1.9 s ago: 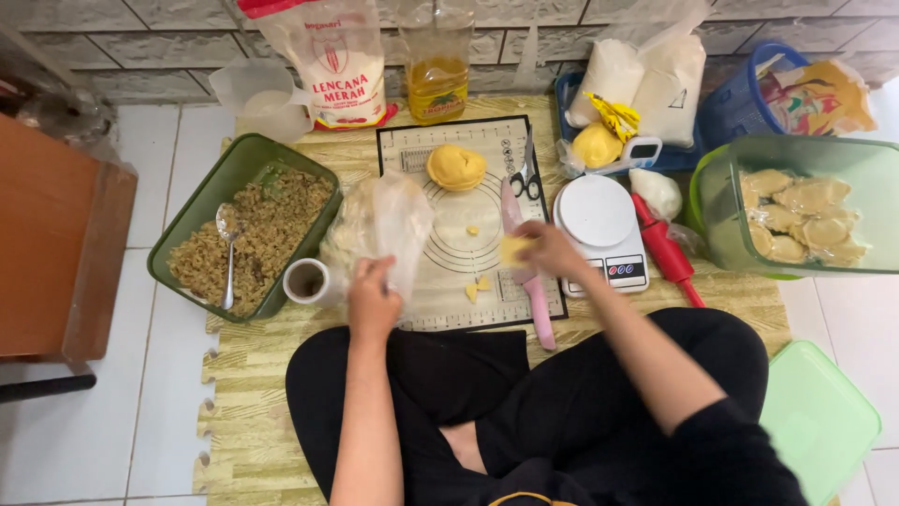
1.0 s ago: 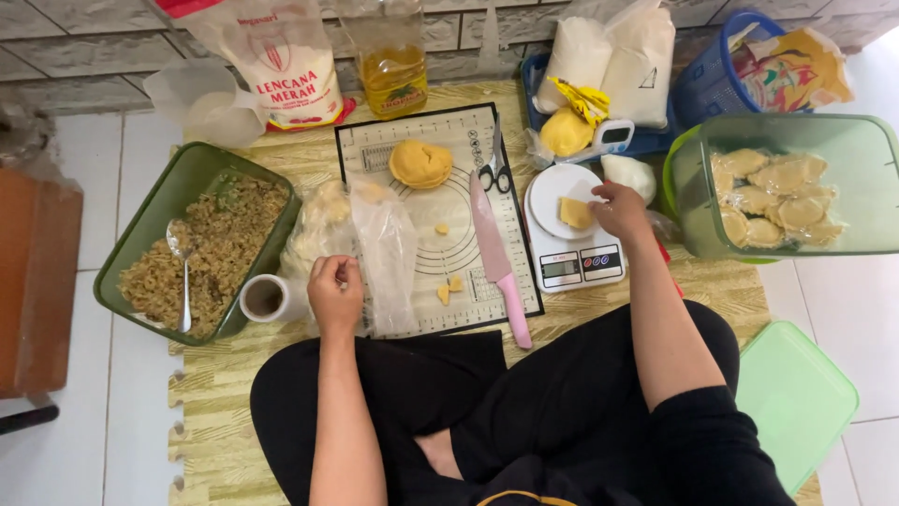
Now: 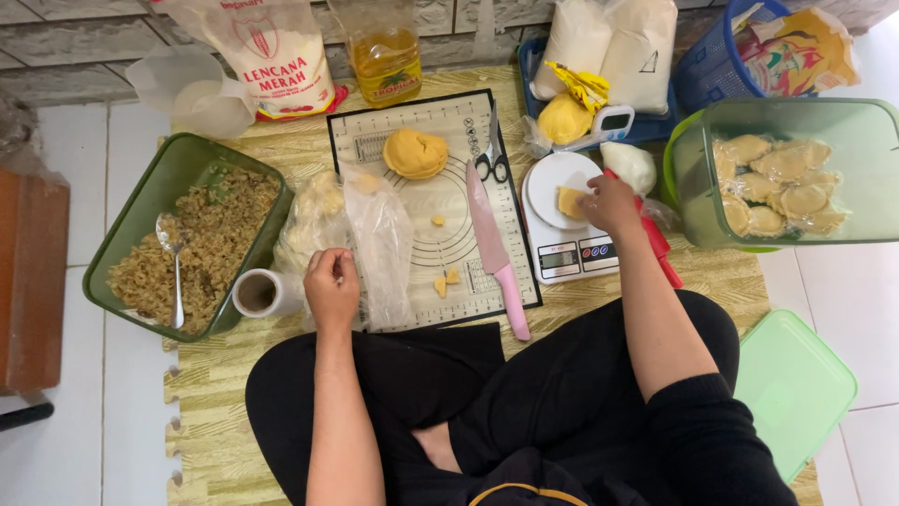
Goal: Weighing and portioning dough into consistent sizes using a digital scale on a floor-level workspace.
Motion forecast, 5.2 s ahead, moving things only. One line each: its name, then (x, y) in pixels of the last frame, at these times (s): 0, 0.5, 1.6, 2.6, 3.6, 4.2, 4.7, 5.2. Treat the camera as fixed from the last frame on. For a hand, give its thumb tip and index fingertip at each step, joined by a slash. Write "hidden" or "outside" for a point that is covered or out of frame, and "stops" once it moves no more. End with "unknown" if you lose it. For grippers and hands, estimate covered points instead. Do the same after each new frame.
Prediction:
yellow dough portion: (570, 202) (553, 200) (564, 202) hidden (596, 187) (613, 178) (588, 194) (571, 191)
right hand: (584, 200)/(590, 187) (548, 204)/(564, 194) (571, 160)/(566, 200) (580, 151)/(577, 196) (599, 152)/(592, 179) (640, 138)/(607, 161) (581, 206)/(600, 178) (572, 198)/(588, 173)

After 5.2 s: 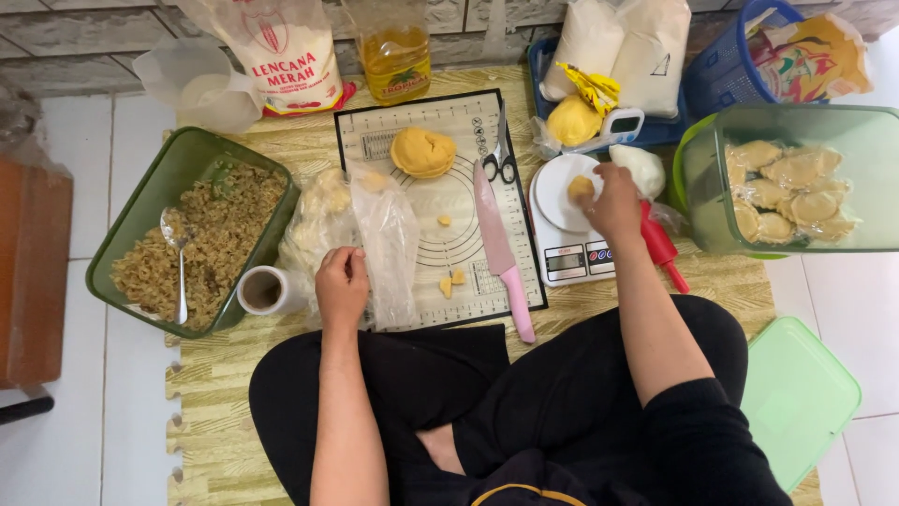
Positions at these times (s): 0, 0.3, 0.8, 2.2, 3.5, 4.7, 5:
yellow dough portion: (580, 188) (579, 192) (577, 192) (621, 185) (608, 191) (592, 227) (590, 217)
clear plastic sheet: (386, 245) (386, 245) (386, 245) (386, 245) (383, 235) (385, 180) (399, 218)
left hand: (356, 253)/(363, 259) (358, 252)/(362, 259) (357, 252)/(363, 258) (355, 250)/(363, 258) (380, 269)/(369, 262) (422, 263)/(400, 229) (426, 285)/(408, 243)
right hand: (581, 196)/(598, 171) (596, 184)/(606, 177) (586, 190)/(597, 177) (643, 130)/(629, 171) (628, 170)/(604, 164) (611, 178)/(589, 200) (611, 180)/(587, 198)

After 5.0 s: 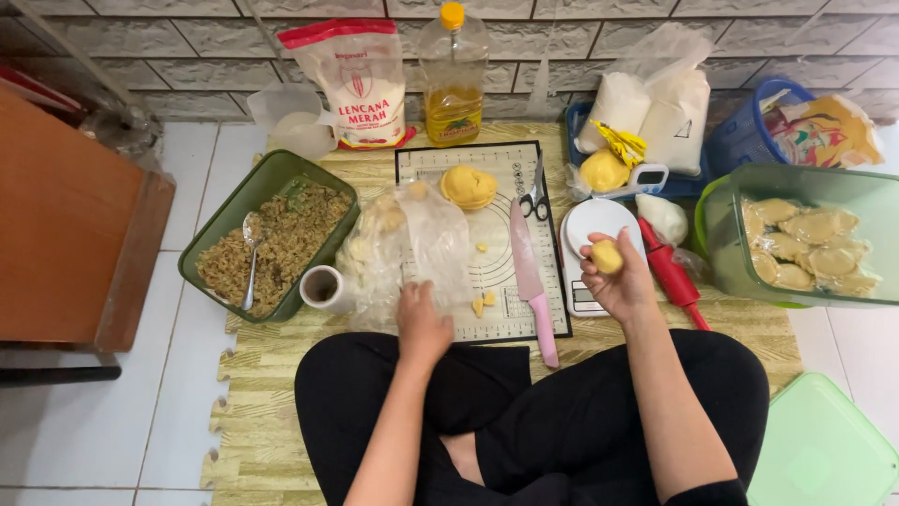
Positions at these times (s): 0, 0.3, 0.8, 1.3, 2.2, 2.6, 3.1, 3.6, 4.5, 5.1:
yellow dough portion: (605, 256) (610, 266) (587, 252) (583, 274) (502, 311) hidden hidden hidden hidden hidden
clear plastic sheet: (437, 246) (433, 243) (428, 237) (425, 237) (427, 233) (409, 238) (408, 242) (407, 253) stops
left hand: (454, 309)/(441, 270) (442, 313)/(445, 273) (440, 280)/(448, 276) (432, 277)/(447, 277) (450, 293)/(471, 263) (430, 282)/(444, 244) (414, 280)/(435, 268) (410, 317)/(413, 318) (409, 312)/(413, 315) (417, 306)/(415, 315)
right hand: (625, 225)/(603, 239) (628, 226)/(607, 249) (600, 234)/(585, 227) (585, 235)/(581, 267) (493, 279)/(491, 297) (470, 251)/(456, 247) (511, 299)/(516, 287) (478, 299)/(476, 287) (472, 277)/(464, 268) (468, 288)/(465, 281)

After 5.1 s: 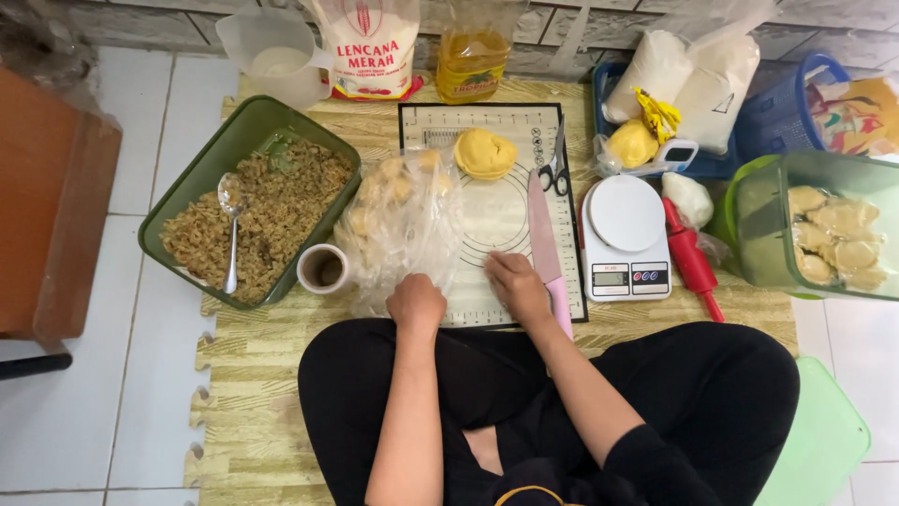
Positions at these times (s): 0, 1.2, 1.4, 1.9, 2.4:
small dough scraps: hidden (502, 264) (519, 251) (523, 250) hidden
right hand: (489, 272)/(486, 264) (505, 268)/(505, 260) (522, 253)/(522, 244) (538, 246)/(537, 243) (514, 256)/(512, 241)

